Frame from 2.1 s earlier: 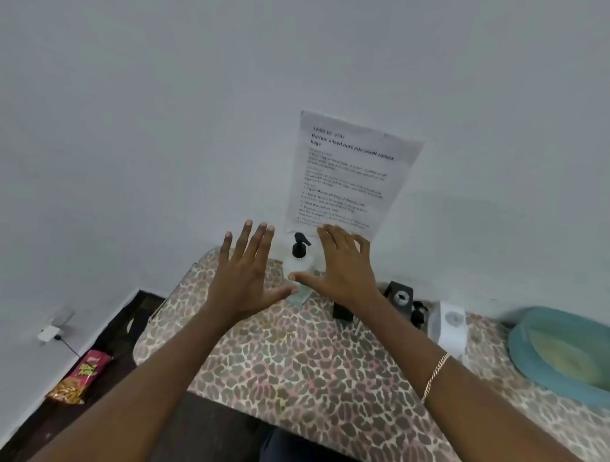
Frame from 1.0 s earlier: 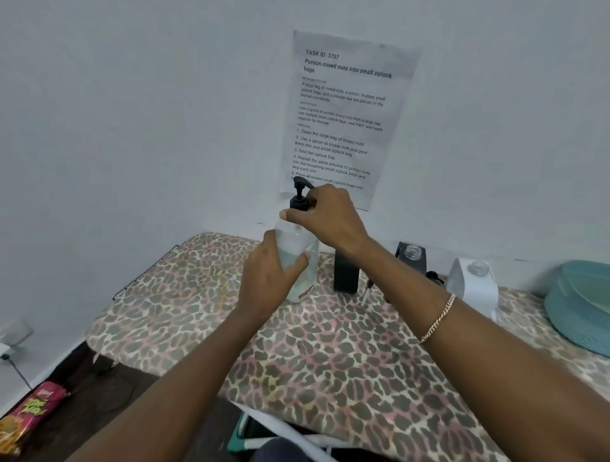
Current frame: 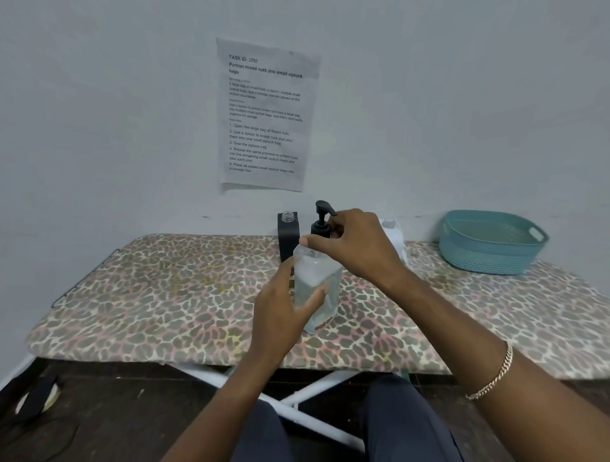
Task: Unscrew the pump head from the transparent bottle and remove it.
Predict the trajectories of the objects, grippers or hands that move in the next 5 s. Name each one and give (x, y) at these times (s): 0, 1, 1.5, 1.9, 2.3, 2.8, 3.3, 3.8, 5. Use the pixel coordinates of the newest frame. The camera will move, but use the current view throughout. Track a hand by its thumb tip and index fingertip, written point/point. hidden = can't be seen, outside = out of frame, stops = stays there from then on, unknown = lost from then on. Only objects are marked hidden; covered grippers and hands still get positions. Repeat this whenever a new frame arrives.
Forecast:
right hand: (304, 237)/(335, 247) (307, 232)/(316, 232) (311, 233)/(313, 222) (295, 239)/(321, 221) (312, 235)/(312, 209) (321, 233)/(314, 216) (306, 234)/(324, 222) (293, 235)/(324, 219) (311, 227)/(316, 205)

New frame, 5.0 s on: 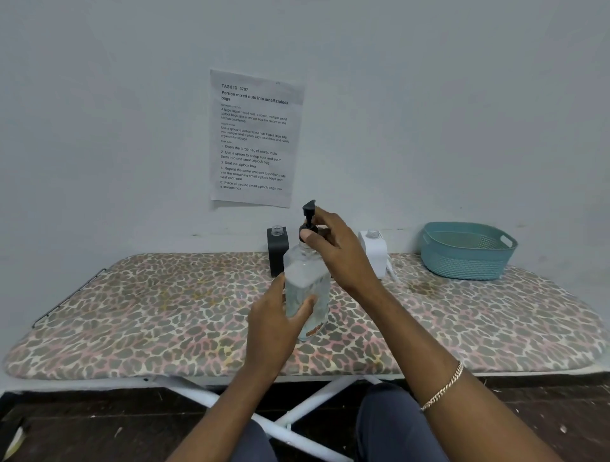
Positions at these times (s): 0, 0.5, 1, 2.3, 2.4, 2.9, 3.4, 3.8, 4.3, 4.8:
black pump head with long tube: (309, 227) (308, 221) (321, 169) (233, 149) (221, 162) (212, 245) (201, 281) stops
left hand: (313, 295)/(297, 268) (313, 294)/(298, 268) (320, 295)/(302, 267) (239, 252)/(237, 251) (229, 260)/(226, 262) (222, 306)/(213, 307) (212, 325)/(203, 319) (215, 326)/(200, 319) (260, 294)/(232, 282) (334, 292)/(298, 251)
right hand: (301, 230)/(305, 212) (299, 232)/(302, 219) (314, 183)/(316, 167) (231, 158)/(232, 159) (218, 171)/(223, 176) (218, 243)/(215, 246) (205, 279)/(210, 281) (200, 278)/(208, 281) (219, 214)/(228, 215) (298, 221)/(297, 223)

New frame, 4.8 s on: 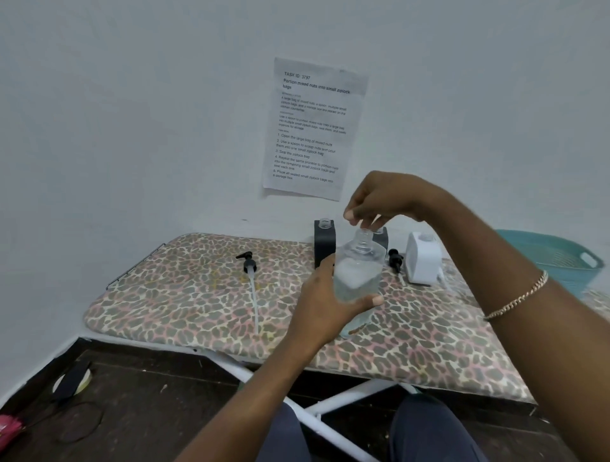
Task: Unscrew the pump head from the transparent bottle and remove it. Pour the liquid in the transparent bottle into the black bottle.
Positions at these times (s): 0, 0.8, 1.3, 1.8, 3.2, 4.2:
transparent plastic bottle: (357, 281) (316, 274) (305, 270) (306, 272) (333, 284) (318, 283)
black dispenser bottle: (324, 243) (324, 243) (325, 234) (340, 231) (387, 310) (386, 312)
left hand: (386, 296)/(349, 249) (325, 279)/(298, 254) (317, 276)/(288, 254) (317, 277)/(289, 255) (336, 303)/(320, 260) (316, 307)/(325, 261)
right hand: (352, 217)/(350, 220) (328, 240)/(341, 240) (334, 248)/(333, 248) (330, 238)/(345, 243) (378, 319)/(395, 309) (379, 322)/(389, 311)

